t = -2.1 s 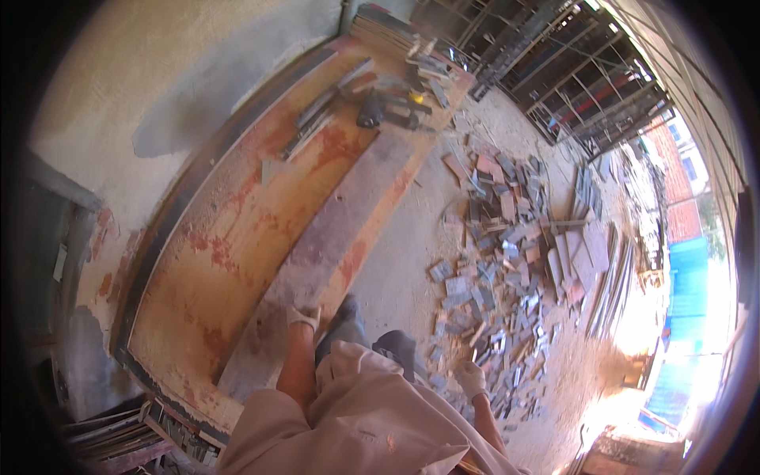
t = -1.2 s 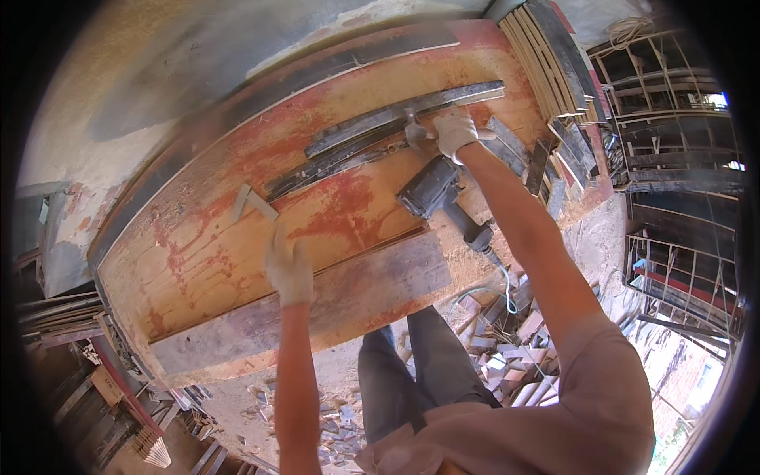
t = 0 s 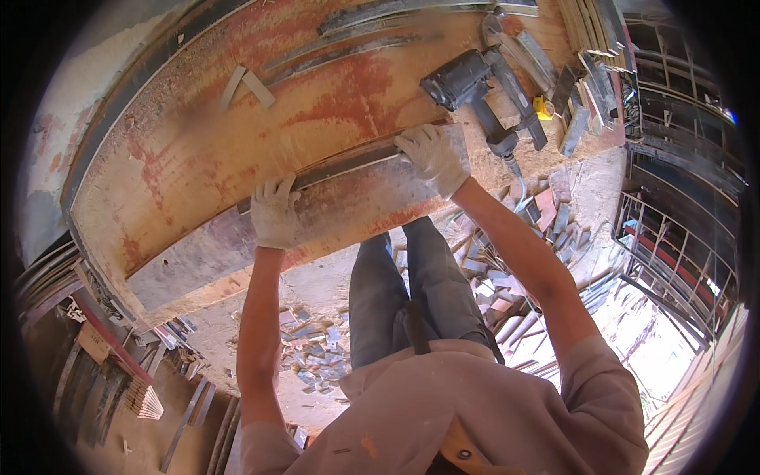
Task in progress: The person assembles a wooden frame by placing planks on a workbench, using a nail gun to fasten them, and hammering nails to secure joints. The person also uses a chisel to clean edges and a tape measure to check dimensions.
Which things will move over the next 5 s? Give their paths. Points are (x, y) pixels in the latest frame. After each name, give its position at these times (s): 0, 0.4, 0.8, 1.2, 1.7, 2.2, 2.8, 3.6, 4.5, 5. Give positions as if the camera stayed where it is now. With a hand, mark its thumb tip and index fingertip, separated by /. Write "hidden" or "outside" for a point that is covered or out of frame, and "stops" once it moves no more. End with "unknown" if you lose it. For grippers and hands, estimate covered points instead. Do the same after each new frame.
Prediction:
dark chipped wood strip: (338, 167) (344, 169) (354, 163) (337, 168) (372, 151) (372, 151) (339, 166) (337, 165) (341, 162) (335, 166)
yellow tape measure: (543, 108) (543, 108) (543, 108) (543, 108) (558, 114) (486, 218) (529, 151) (502, 127) (498, 127) (519, 108)
left hand: (294, 193)/(291, 174) (290, 181)/(293, 165) (295, 188)/(295, 172) (290, 197)/(283, 178) (321, 185)/(305, 161) (468, 219)/(460, 220) (382, 161)/(370, 135) (375, 160)/(372, 140) stops
right hand: (404, 155)/(398, 137) (405, 152)/(403, 136) (408, 151)/(402, 133) (488, 115)/(499, 97) (542, 106)/(542, 98) (466, 249)/(452, 199) (517, 152)/(519, 156) (489, 124)/(495, 127) (488, 125)/(490, 123) (530, 67)/(544, 64)

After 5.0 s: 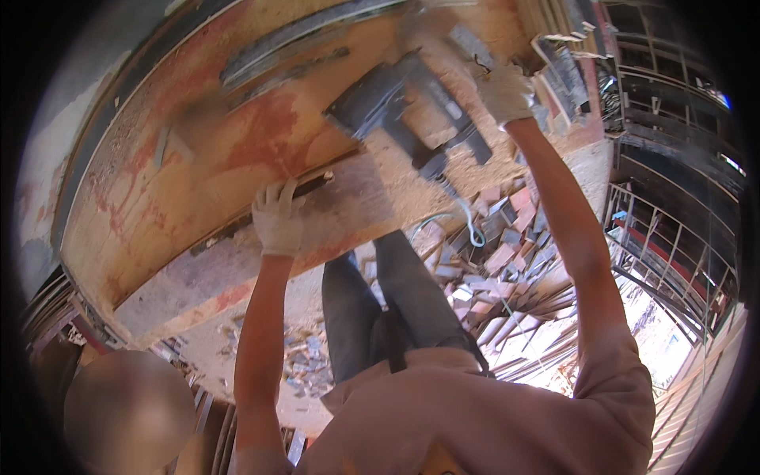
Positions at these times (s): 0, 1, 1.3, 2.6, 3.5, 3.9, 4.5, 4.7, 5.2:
yellow tape measure: (445, 122) (492, 76) stops
black pneumatic nail gun: (382, 104) (427, 183) (381, 210) (340, 230) (322, 244) (300, 252) (264, 258) (264, 262) (282, 270)
left hand: (298, 200)/(292, 182) (294, 187)/(289, 166) (298, 190)/(295, 174) (231, 237)/(221, 224) (239, 239)/(223, 224) (241, 237)/(225, 222) (219, 249)/(206, 235) stops
right hand: (462, 68)/(486, 60) (411, 209)/(407, 209) (368, 238)/(368, 243) (337, 251)/(340, 258) (316, 267)/(317, 269) (299, 269)/(298, 270) (272, 281)/(275, 278) (267, 282)/(274, 280) (292, 291)/(296, 270)

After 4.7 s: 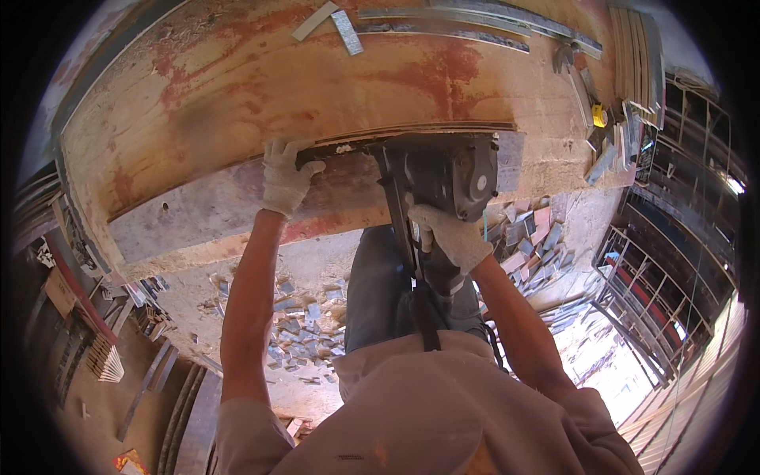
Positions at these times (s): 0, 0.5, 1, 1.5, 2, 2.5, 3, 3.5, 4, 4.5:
black pneumatic nail gun: (437, 184) (458, 198) (518, 228) (511, 258) (454, 278) (413, 292) (418, 269) (411, 240) (370, 232) (382, 230)
thin wood strip with one dark face: (444, 30) (444, 30) (444, 30) (425, 81) (223, 189) (230, 165) (227, 168) (237, 153) (374, 51) (374, 51)
long blue-gray wood strip: (515, 22) (515, 22) (515, 22) (515, 22) (515, 22) (515, 22) (515, 22) (515, 22) (508, 20) (428, 20)
left hand: (319, 162)/(308, 142) (314, 162)/(302, 142) (415, 72)/(418, 51) (395, 84)/(409, 67) (208, 199)/(207, 183) (214, 179)/(211, 162) (237, 176)/(238, 157) (240, 162)/(239, 146) (427, 25)/outside (275, 59)/(276, 41)
right hand: (408, 210)/(408, 212) (436, 227)/(441, 207) (501, 254)/(504, 240) (494, 281)/(496, 266) (430, 294)/(430, 300) (380, 315)/(400, 296) (385, 293)/(391, 288) (381, 276)/(378, 261) (360, 257)/(376, 238) (364, 248)/(374, 225)

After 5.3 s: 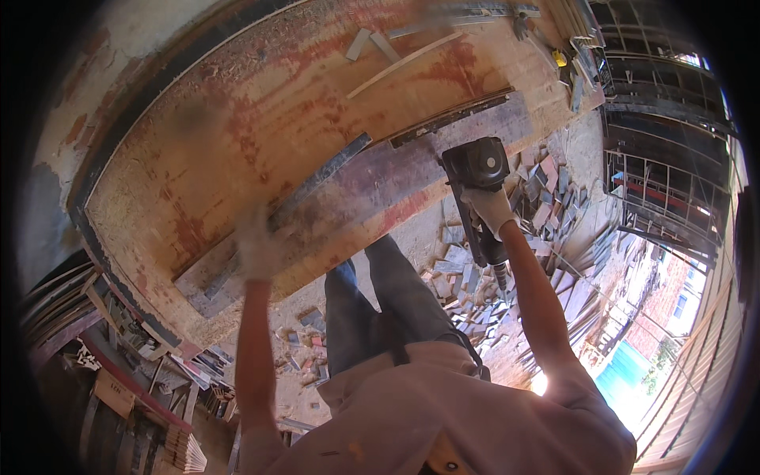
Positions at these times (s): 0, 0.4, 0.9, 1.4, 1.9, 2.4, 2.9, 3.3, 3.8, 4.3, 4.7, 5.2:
black pneumatic nail gun: (475, 170) (476, 175) (476, 183) (480, 182) (481, 181) (485, 181) (485, 182) (471, 163) (434, 154) (415, 166) (364, 188) (317, 222)
long blue-gray wood strip: (291, 202) (297, 196) (301, 197) (302, 195) (301, 194) (301, 193) (299, 195) (298, 197) (296, 201) (286, 204) (269, 211) (271, 214)
left hand: (284, 229)/(261, 204) (318, 198)/(312, 175) (317, 200)/(313, 176) (319, 199)/(312, 177) (316, 202)/(310, 179) (315, 202)/(310, 180) (316, 202)/(309, 180) (317, 199)/(311, 177) (319, 196)/(314, 178) (278, 224)/(272, 209) (242, 249)/(232, 234) (226, 258)/(215, 244)
right hand: (464, 193)/(468, 195) (465, 197)/(466, 199) (464, 206)/(463, 200) (468, 203)/(469, 204) (469, 202)/(471, 206) (472, 202)/(474, 212) (472, 203)/(474, 211) (461, 187)/(453, 188) (420, 179)/(412, 182) (397, 196)/(388, 197) (347, 219)/(351, 227) (303, 249)/(304, 255)

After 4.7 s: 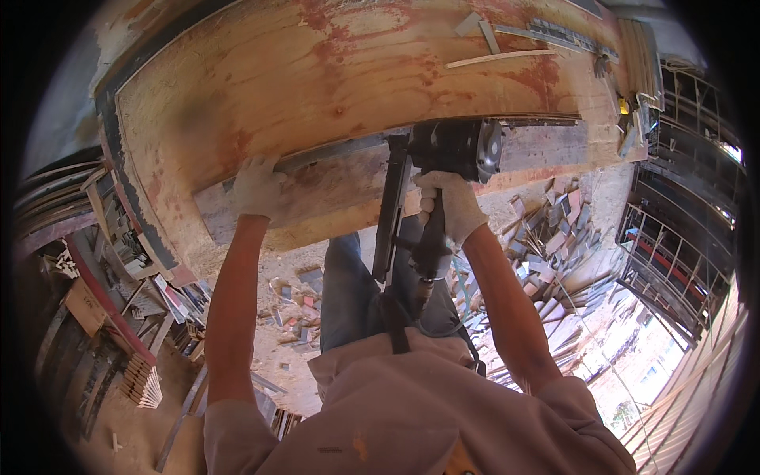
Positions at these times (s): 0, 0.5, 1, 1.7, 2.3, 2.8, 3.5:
black pneumatic nail gun: (449, 154) (394, 170) (306, 181) (378, 175) (459, 164) (449, 164) (453, 157)
long blue-gray wood strip: (323, 151) (325, 153) (341, 150) stops
silver strip of nails: (489, 36) (489, 36) (489, 36) (489, 36) (489, 36) (480, 31) (457, 232)
left hand: (283, 180)/(277, 161) (262, 184)/(256, 166) (246, 193)/(241, 175) (328, 203)/(323, 194) (423, 309)/(419, 305) (445, 312)/(444, 304) (417, 233)/(411, 230)
right hand: (422, 178)/(423, 187) (367, 193)/(366, 200) (292, 214)/(292, 219) (361, 204)/(379, 215) (447, 178)/(452, 191) (471, 43)/(473, 45) (454, 244)/(450, 229)

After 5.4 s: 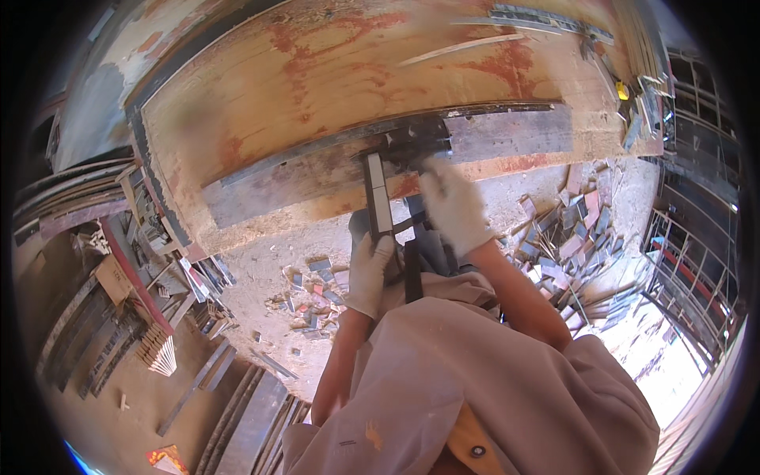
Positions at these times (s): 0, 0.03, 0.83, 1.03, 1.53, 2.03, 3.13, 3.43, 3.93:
long wide gray plank: (386, 152) (386, 152) (386, 152) (386, 152) (386, 152) (386, 152) (408, 155) (418, 151) (418, 146)
dark chipped wood strip: (496, 110) (496, 110) (496, 110) (496, 110) (496, 110) (496, 110) (494, 113) (513, 123) hidden
black pneumatic nail gun: (410, 146) (408, 147) (371, 166) (329, 163) (258, 177) (287, 170) (596, 153) (597, 108) (575, 100)
long blue-gray wood strip: (327, 142) (327, 142) (327, 142) (327, 142) (327, 142) (327, 142) (315, 153) hidden hidden
silver strip of nails: (376, 172) (373, 173) (301, 177) (263, 182) (216, 199) (238, 191) hidden hidden hidden
silver strip of nails: (382, 209) (381, 209) (359, 196) (329, 204) (278, 219) (304, 218) hidden hidden hidden
left hand: (384, 238)/(393, 237) (390, 241)/(393, 240) (314, 240)/(306, 226) (279, 240)/(274, 223) (243, 188)/(239, 167) (243, 188)/(238, 169) (371, 144)/(367, 115) (360, 157)/(362, 130) (359, 186)/(374, 162)
right hand: (414, 197)/(422, 190) (427, 179)/(438, 175) (364, 185)/(368, 198) (309, 193)/(318, 204) (251, 207)/(251, 214) (279, 195)/(275, 200) (581, 173)/(581, 176) (604, 131)/(605, 122) (570, 116)/(591, 105)

